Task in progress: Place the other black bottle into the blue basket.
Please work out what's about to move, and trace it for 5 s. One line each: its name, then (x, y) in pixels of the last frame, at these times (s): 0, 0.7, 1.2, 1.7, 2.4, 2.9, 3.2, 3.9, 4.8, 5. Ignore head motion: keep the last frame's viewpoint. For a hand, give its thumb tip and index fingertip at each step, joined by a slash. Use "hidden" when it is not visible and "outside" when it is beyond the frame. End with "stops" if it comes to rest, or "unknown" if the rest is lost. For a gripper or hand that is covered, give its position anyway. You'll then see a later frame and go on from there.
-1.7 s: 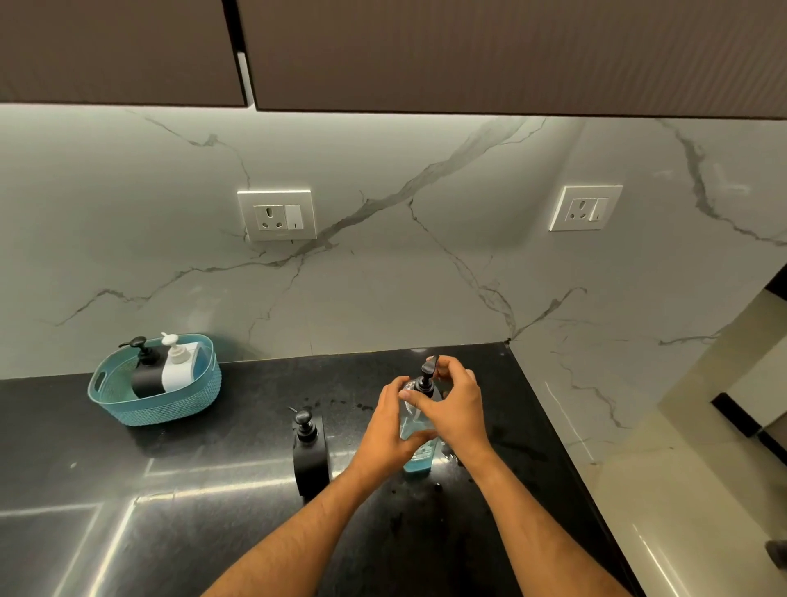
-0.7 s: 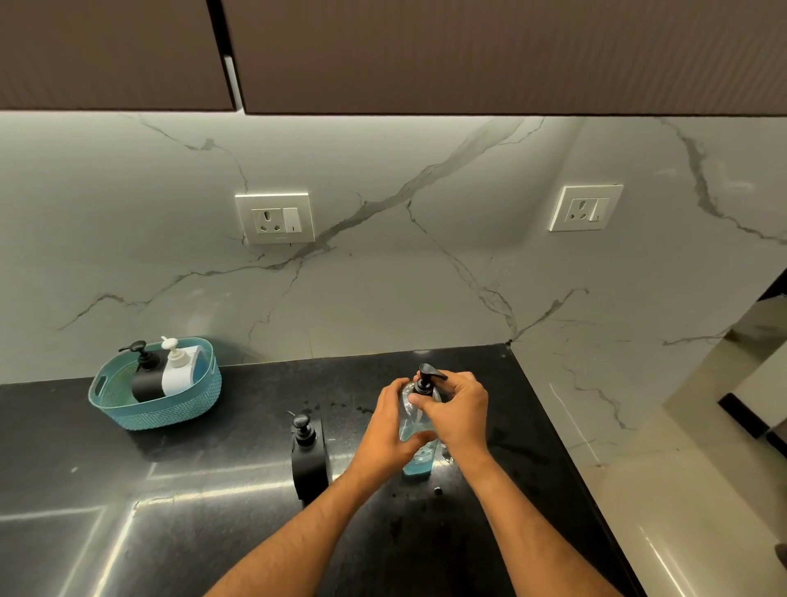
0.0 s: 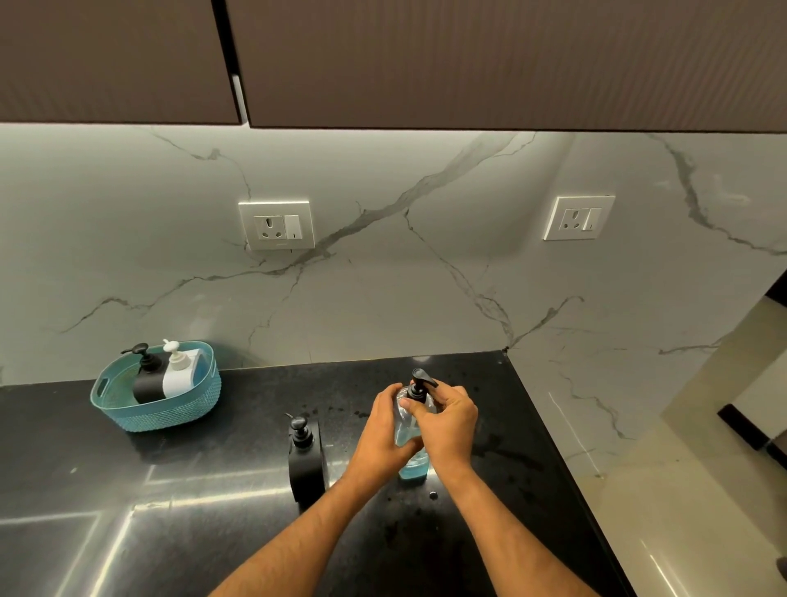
black pump bottle: (306, 464) (306, 464) (306, 464) (306, 464) (306, 457) (269, 428) (187, 397) (69, 346) (96, 358) (109, 367)
left hand: (428, 437)/(402, 388) (425, 464)/(378, 402) (367, 503)/(331, 437) (301, 521)/(267, 463) (306, 487)/(298, 447) (269, 454)/(257, 420) (194, 425)/(179, 394) (71, 377)/(68, 350) (89, 383)/(101, 363) (97, 394)/(109, 377)
right hand: (406, 398)/(419, 380) (413, 432)/(444, 398) (345, 463)/(368, 434) (291, 474)/(320, 428) (278, 473)/(316, 424) (244, 444)/(280, 396) (162, 419)/(181, 375) (54, 364)/(62, 328) (77, 369)/(95, 340) (92, 380)/(117, 353)

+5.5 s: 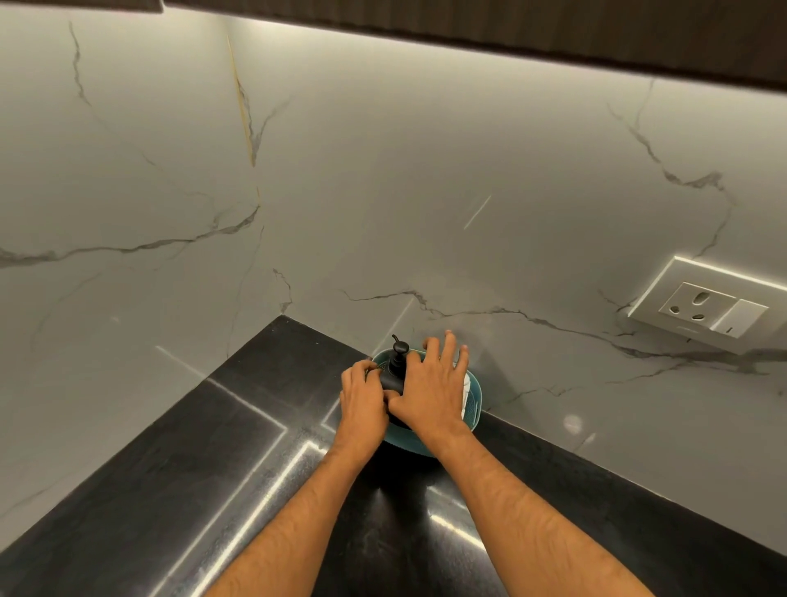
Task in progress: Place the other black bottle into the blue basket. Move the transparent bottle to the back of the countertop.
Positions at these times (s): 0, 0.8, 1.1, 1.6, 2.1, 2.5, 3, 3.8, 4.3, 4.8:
left hand: (374, 395)/(377, 367) (371, 385)/(378, 370) (371, 382)/(385, 369) (376, 376)/(373, 363) (411, 401)/(393, 371) (553, 506)/(533, 455) outside outside outside outside
right hand: (391, 392)/(411, 371) (466, 403)/(485, 387) (472, 419)/(473, 388) (473, 416)/(477, 390) (529, 438)/(545, 417) (615, 562)/(629, 520) outside outside outside outside

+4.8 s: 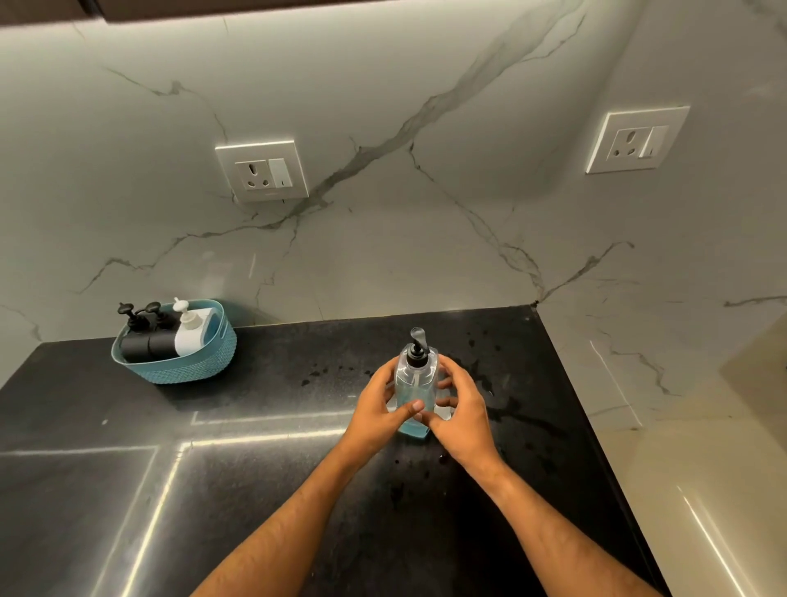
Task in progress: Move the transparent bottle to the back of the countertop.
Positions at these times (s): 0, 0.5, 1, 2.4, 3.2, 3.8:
transparent pump bottle with blue liquid: (416, 389) (423, 370) (425, 360) (428, 299) stops
left hand: (431, 401)/(410, 356) (409, 381)/(399, 335) (418, 371)/(417, 328) (430, 303)/(414, 278) stops
right hand: (414, 411)/(436, 357) (444, 380)/(442, 343) (425, 376)/(443, 334) (437, 305)/(442, 273) (428, 250)/(427, 229) (423, 248)/(429, 237)

